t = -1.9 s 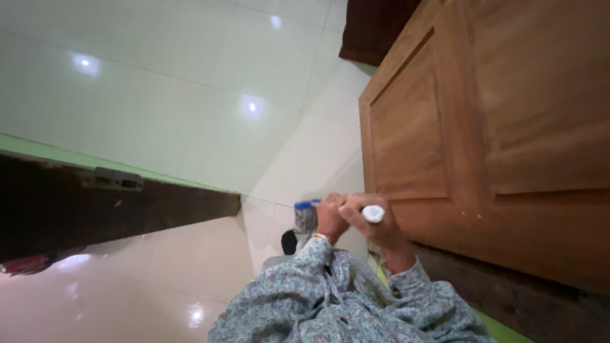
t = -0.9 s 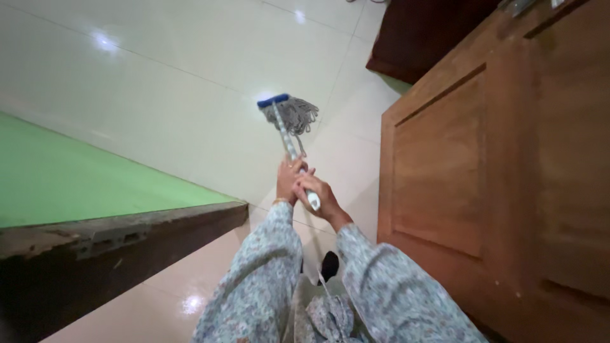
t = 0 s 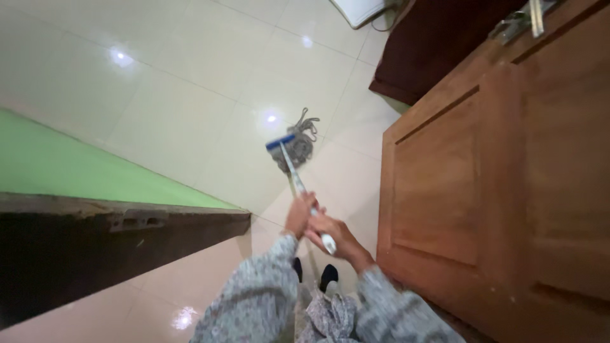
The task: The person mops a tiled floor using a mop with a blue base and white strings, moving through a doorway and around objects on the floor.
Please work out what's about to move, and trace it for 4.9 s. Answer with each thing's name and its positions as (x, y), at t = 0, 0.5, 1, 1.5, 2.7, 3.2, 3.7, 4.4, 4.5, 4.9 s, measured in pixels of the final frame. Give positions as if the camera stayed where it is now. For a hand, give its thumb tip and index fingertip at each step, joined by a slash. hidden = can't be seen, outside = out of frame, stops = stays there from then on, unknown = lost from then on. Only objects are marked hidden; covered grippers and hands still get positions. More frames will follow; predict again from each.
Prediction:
string mop with blue base: (289, 159) (322, 257) (339, 195) (347, 175) (370, 150) (383, 238) (312, 215) (330, 129) (348, 139) (385, 197)
left hand: (322, 208)/(316, 199) (367, 255)/(370, 246) (360, 220)/(358, 216) (369, 212)/(362, 209) (383, 189)/(373, 187) (416, 261)/(413, 258) (331, 228)/(328, 235) (347, 175)/(339, 173) (365, 185)/(356, 182) (409, 236)/(401, 234)
right hand: (308, 234)/(310, 229) (361, 251)/(362, 256) (350, 242)/(356, 252) (357, 224)/(360, 233) (376, 198)/(377, 204) (411, 263)/(407, 266) (306, 262)/(321, 267) (332, 181)/(332, 185) (351, 189)/(349, 192) (406, 245)/(407, 256)

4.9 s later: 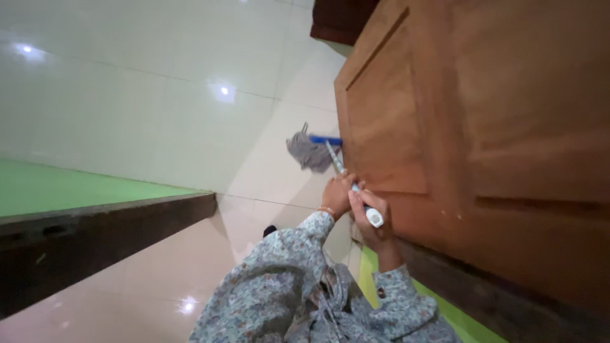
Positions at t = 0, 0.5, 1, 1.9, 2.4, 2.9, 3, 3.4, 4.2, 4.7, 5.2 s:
string mop with blue base: (330, 152) (333, 217) (315, 148) (256, 178) (198, 79) (290, 88) (304, 100) (335, 172) (214, 125) (202, 49) (292, 67)
left hand: (362, 185)/(356, 185) (360, 225)/(358, 220) (338, 187)/(337, 182) (296, 198)/(294, 202) (242, 123)/(237, 128) (331, 137)/(328, 137) (341, 149)/(338, 150) (381, 195)/(377, 194) (251, 142)/(251, 153) (248, 98)/(242, 100) (337, 117)/(328, 116)
right hand: (353, 196)/(356, 206) (354, 238)/(359, 245) (335, 200)/(336, 202) (275, 230)/(285, 232) (216, 145)/(228, 147) (308, 139)/(309, 143) (323, 154)/(326, 158) (366, 198)/(363, 198) (231, 174)/(239, 178) (214, 108)/(226, 113) (311, 121)/(313, 126)

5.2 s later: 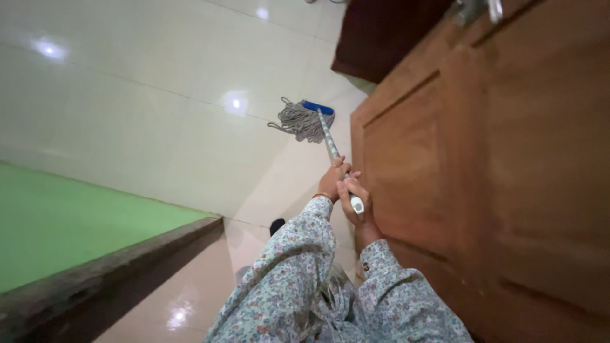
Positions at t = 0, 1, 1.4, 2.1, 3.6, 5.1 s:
string mop with blue base: (323, 124) (337, 259) (290, 188) (196, 118) (250, 239) (155, 174)
left hand: (361, 172)/(352, 170) (379, 269)/(377, 263) (321, 204)/(316, 212) (251, 152)/(248, 160) (301, 240)/(299, 247) (210, 194)/(206, 197)
right hand: (339, 184)/(340, 188) (368, 297)/(375, 303) (300, 240)/(311, 248) (239, 175)/(240, 177) (286, 295)/(294, 298) (182, 230)/(193, 231)

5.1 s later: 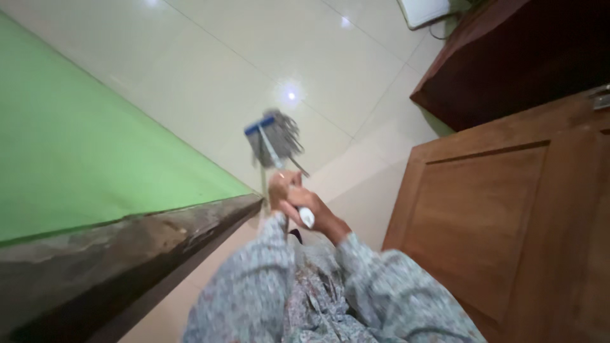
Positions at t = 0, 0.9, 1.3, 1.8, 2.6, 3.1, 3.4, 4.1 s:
string mop with blue base: (268, 143) (379, 226) (387, 269) (408, 179) (429, 297) (454, 225) (453, 232) (421, 324)
left hand: (300, 177)/(295, 178) (417, 265)/(411, 262) (426, 288)/(423, 284) (410, 217)/(401, 217) (450, 317)/(443, 315) (440, 257)/(436, 248) (451, 260)/(441, 254) (440, 287)/(442, 286)
right hand: (282, 202)/(291, 206) (416, 296)/(419, 299) (433, 312)/(436, 322) (404, 238)/(408, 247) outside (440, 277)/(446, 290) (449, 278)/(451, 288) outside

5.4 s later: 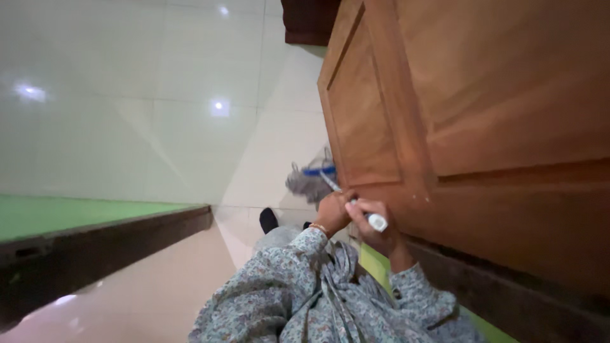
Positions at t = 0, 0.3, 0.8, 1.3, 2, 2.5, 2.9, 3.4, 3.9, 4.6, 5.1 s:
string mop with blue base: (324, 178) (314, 215) (263, 157) (206, 227) (289, 234) (193, 231) (249, 235) (247, 228) (236, 203) (266, 198) (171, 156)
left hand: (357, 206)/(355, 200) (356, 211)/(351, 208) (305, 181)/(301, 175) (266, 229)/(261, 230) (325, 242)/(322, 235) (256, 248)/(250, 246) (304, 238)/(297, 233) (286, 235)/(282, 233) (285, 215)/(280, 212) (299, 201)/(291, 193) (225, 178)/(216, 172)
right hand: (350, 208)/(355, 219) (345, 212)/(346, 218) (303, 195)/(300, 191) (262, 259)/(255, 261) (283, 272)/(274, 271) (240, 297)/(233, 302) (285, 273)/(278, 274) (267, 279)/(264, 283) (279, 246)/(271, 251) (274, 228)/(267, 230) (218, 216)/(208, 219)

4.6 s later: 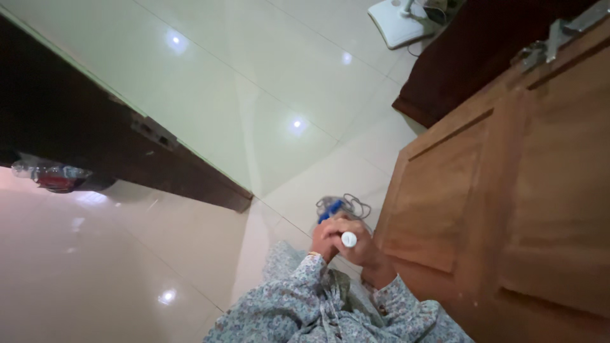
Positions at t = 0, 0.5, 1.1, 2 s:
string mop with blue base: (332, 211) (275, 136) (352, 186) (298, 153)
left hand: (350, 231)/(347, 220) (298, 177)/(294, 169) (375, 220)/(372, 215) (313, 185)/(312, 182)
right hand: (333, 236)/(327, 234) (285, 202)/(278, 198) (364, 206)/(361, 200) (299, 196)/(295, 193)

